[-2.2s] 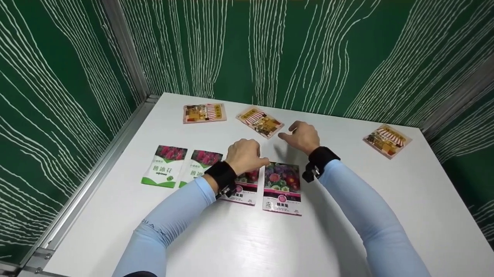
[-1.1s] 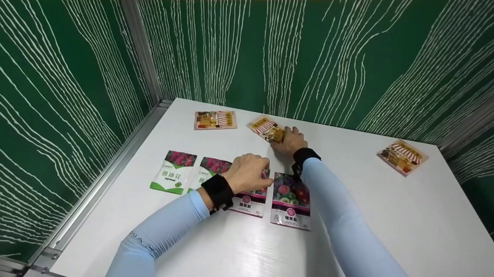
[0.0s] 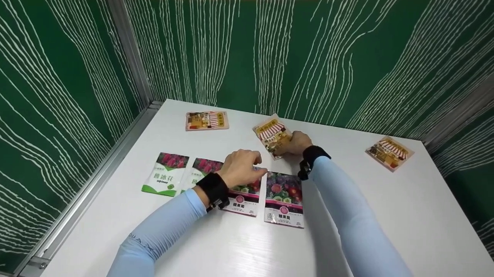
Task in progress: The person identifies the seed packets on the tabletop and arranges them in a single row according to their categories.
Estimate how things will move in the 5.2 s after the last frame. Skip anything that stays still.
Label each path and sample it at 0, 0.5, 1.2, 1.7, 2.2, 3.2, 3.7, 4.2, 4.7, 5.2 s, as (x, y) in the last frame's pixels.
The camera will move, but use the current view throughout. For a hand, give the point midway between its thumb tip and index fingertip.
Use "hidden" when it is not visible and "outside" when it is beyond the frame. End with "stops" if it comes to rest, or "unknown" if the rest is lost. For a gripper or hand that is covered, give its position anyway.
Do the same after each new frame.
orange seed packet with striped awning picture: (273, 136) (284, 133) (283, 141) (301, 166) (325, 190) (326, 206) stops
orange seed packet with striped awning picture: (207, 121) (207, 121) (207, 121) (207, 121) (207, 121) (207, 121) (207, 121) (207, 121) (208, 121) (210, 131)
left hand: (273, 165) (275, 161) (283, 143) (296, 164) (279, 163) (255, 147) (236, 131) (226, 133) (229, 138) (231, 133)
right hand: (293, 145) (297, 141) (297, 154) (316, 160) (336, 183) (345, 206) (343, 200) (333, 185) (331, 186) (327, 186)

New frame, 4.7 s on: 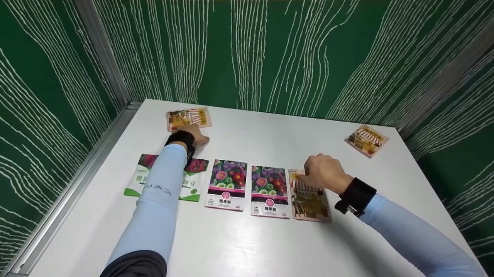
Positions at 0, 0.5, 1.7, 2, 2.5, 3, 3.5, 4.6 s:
orange seed packet with striped awning picture: (189, 119) (192, 129) (213, 119) (235, 118) (269, 143) (294, 162) (342, 181) (350, 199)
left hand: (212, 135) (213, 130) (214, 112) (231, 117) (264, 140) (268, 161) (222, 147) (199, 149)
right hand: (313, 175) (310, 176) (300, 169) (296, 161) (292, 147) (308, 154) (350, 169) (367, 196)

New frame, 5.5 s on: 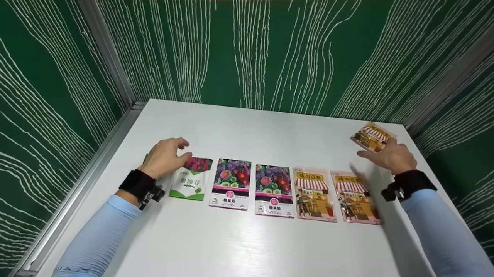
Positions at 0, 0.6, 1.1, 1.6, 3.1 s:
orange seed packet with striped awning picture: (373, 138) (373, 137) (379, 152) (385, 157) hidden
right hand: (386, 146) (373, 144) (390, 156) (402, 152) unknown

